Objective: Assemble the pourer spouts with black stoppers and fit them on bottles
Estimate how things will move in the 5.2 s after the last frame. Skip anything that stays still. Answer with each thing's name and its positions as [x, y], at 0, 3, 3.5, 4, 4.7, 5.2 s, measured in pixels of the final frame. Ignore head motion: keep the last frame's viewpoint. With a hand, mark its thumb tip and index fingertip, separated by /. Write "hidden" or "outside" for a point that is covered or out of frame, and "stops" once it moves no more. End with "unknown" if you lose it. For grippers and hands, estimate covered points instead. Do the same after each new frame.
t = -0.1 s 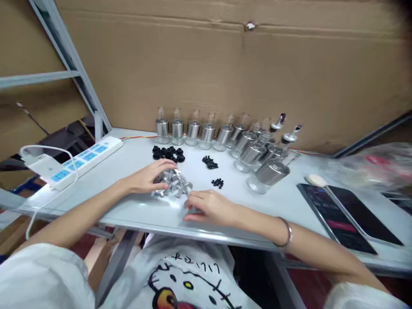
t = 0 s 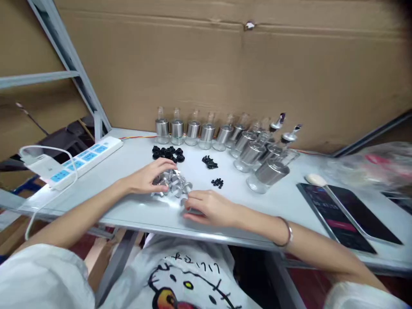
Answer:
glass bottle with steel sleeve: [273, 155] [273, 155] [334, 135] hidden [228, 220] [212, 211]
silver pourer spout: [290, 136] [290, 132] [405, 94] hidden [217, 167] [208, 167]
black spout flip cap: [296, 129] [298, 123] outside hidden [219, 148] [207, 148]
left hand: [170, 191]/[179, 170] [215, 295]/[243, 264] [220, 228]/[234, 229] [213, 275]/[237, 216] unknown
right hand: [185, 217]/[188, 213] [280, 139]/[277, 125] [363, 94]/[398, 71] unknown

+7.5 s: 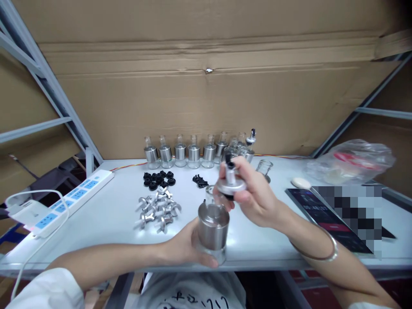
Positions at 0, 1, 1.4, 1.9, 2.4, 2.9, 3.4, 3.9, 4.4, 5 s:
glass bottle with steel sleeve: [213, 231] [247, 180] [255, 166] stops
silver pourer spout: [230, 181] [265, 140] [272, 132] [271, 126] [199, 211] [198, 228] [204, 254] [202, 237] [201, 237] [202, 234]
black ribbed stopper: [229, 196] [264, 147] [270, 139] [268, 135] [237, 181] [199, 236] hidden hidden hidden hidden
black spout flip cap: [229, 158] [264, 129] [271, 124] [268, 116] [190, 201] [193, 213] [198, 213] [212, 179] [207, 182] [204, 182]
small black nozzle tip: hidden hidden hidden hidden hidden hidden [201, 237] [198, 221] stops
left hand: [221, 270]/[221, 228] [222, 250]/[219, 244] [222, 250]/[219, 245] [222, 252]/[220, 241] [203, 217]/[205, 225] [217, 246]/[203, 240] [213, 267]/[208, 257] [217, 259]/[208, 248] [218, 258]/[209, 248] [218, 251]/[205, 232]

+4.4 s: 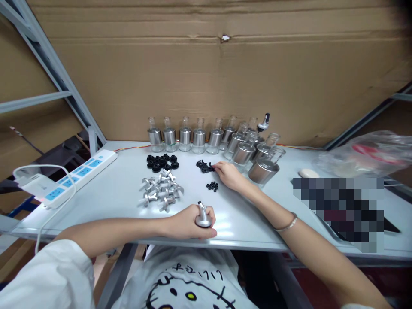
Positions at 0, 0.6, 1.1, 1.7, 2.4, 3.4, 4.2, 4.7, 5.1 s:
silver pourer spout: [203, 218] [203, 215] [210, 212] [202, 208] [202, 211] [196, 204] [199, 205] [201, 206] [200, 202]
small black nozzle tip: [200, 203] [199, 202] [217, 200] hidden hidden [207, 170] [214, 181] [214, 182] hidden
left hand: [218, 237]/[210, 228] [219, 231]/[206, 213] [222, 229]/[215, 224] [217, 223]/[215, 219] [217, 222]/[212, 224] [208, 211]/[205, 217] [212, 213]/[206, 218] [213, 216]/[205, 209] [215, 220]/[210, 206]
right hand: [216, 168]/[210, 169] [212, 163]/[208, 159] [204, 192]/[203, 201] [195, 197]/[205, 199] [196, 192]/[212, 203] [211, 166]/[209, 167] [220, 182]/[212, 182] unknown

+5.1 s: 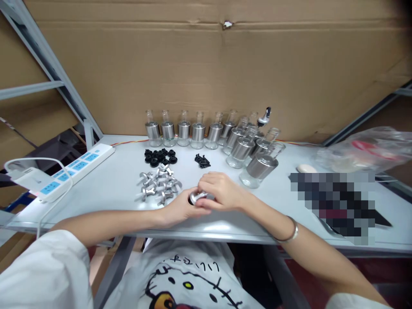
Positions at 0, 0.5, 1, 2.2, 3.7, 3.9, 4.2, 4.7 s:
silver pourer spout: [198, 197] [205, 186] [204, 184] [197, 195] [202, 175] [196, 178] [190, 185] [188, 196]
black ribbed stopper: [191, 200] [196, 184] [195, 184] [191, 194] [192, 166] [165, 126] [152, 143] [156, 150]
left hand: [213, 214]/[208, 201] [200, 191]/[197, 186] [200, 195]/[193, 182] [188, 198]/[182, 193] [188, 167]/[185, 159] [163, 130]/[165, 124] [149, 144]/[155, 143] [154, 150]/[160, 151]
right hand: [198, 203]/[203, 197] [206, 196]/[206, 189] [205, 183]/[211, 195] [196, 199]/[206, 209] [203, 171]/[209, 194] [198, 174]/[201, 191] [192, 191]/[194, 192] [192, 194]/[188, 193]

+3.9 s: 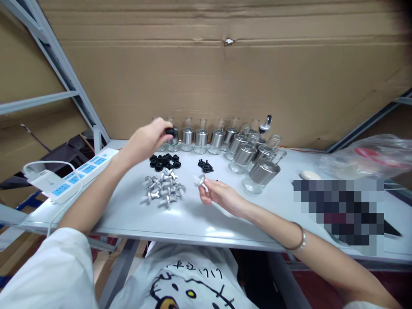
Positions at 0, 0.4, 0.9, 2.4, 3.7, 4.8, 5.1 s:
silver pourer spout: [201, 182] [194, 189] [192, 200] hidden hidden hidden hidden
black ribbed stopper: [171, 132] [157, 148] [161, 155] hidden hidden hidden hidden
left hand: [170, 136]/[171, 131] [154, 149]/[160, 148] [159, 154]/[164, 156] [177, 188]/[185, 183] [176, 213]/[194, 181] [173, 209]/[192, 183] [174, 204]/[195, 203]
right hand: [202, 178]/[205, 195] [196, 195]/[198, 196] [196, 198]/[192, 197] [196, 193]/[190, 192] [196, 197]/[189, 189] [246, 135]/[243, 123] [300, 105]/[306, 97]

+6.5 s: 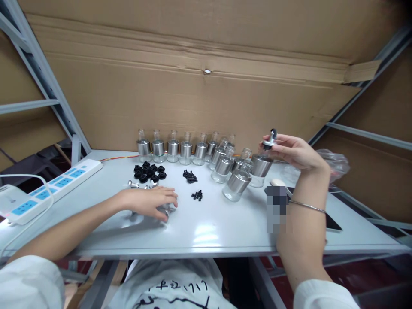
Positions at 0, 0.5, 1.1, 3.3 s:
glass bottle with steel sleeve: [260, 167] [247, 165] [242, 168] hidden
silver pourer spout with black cap and stopper: [270, 142] [259, 144] [250, 152] hidden
left hand: [165, 220]/[175, 210] [154, 205]/[166, 185] [141, 177]/[149, 178] [191, 266]/[206, 207]
right hand: [269, 146]/[265, 139] [257, 149]/[257, 142] [250, 155]/[249, 151] unknown

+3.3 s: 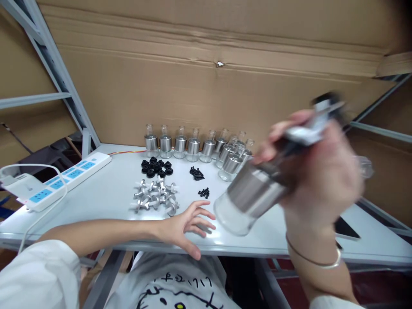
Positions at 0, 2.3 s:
left hand: [199, 263]/[213, 205] [203, 266]/[218, 233]

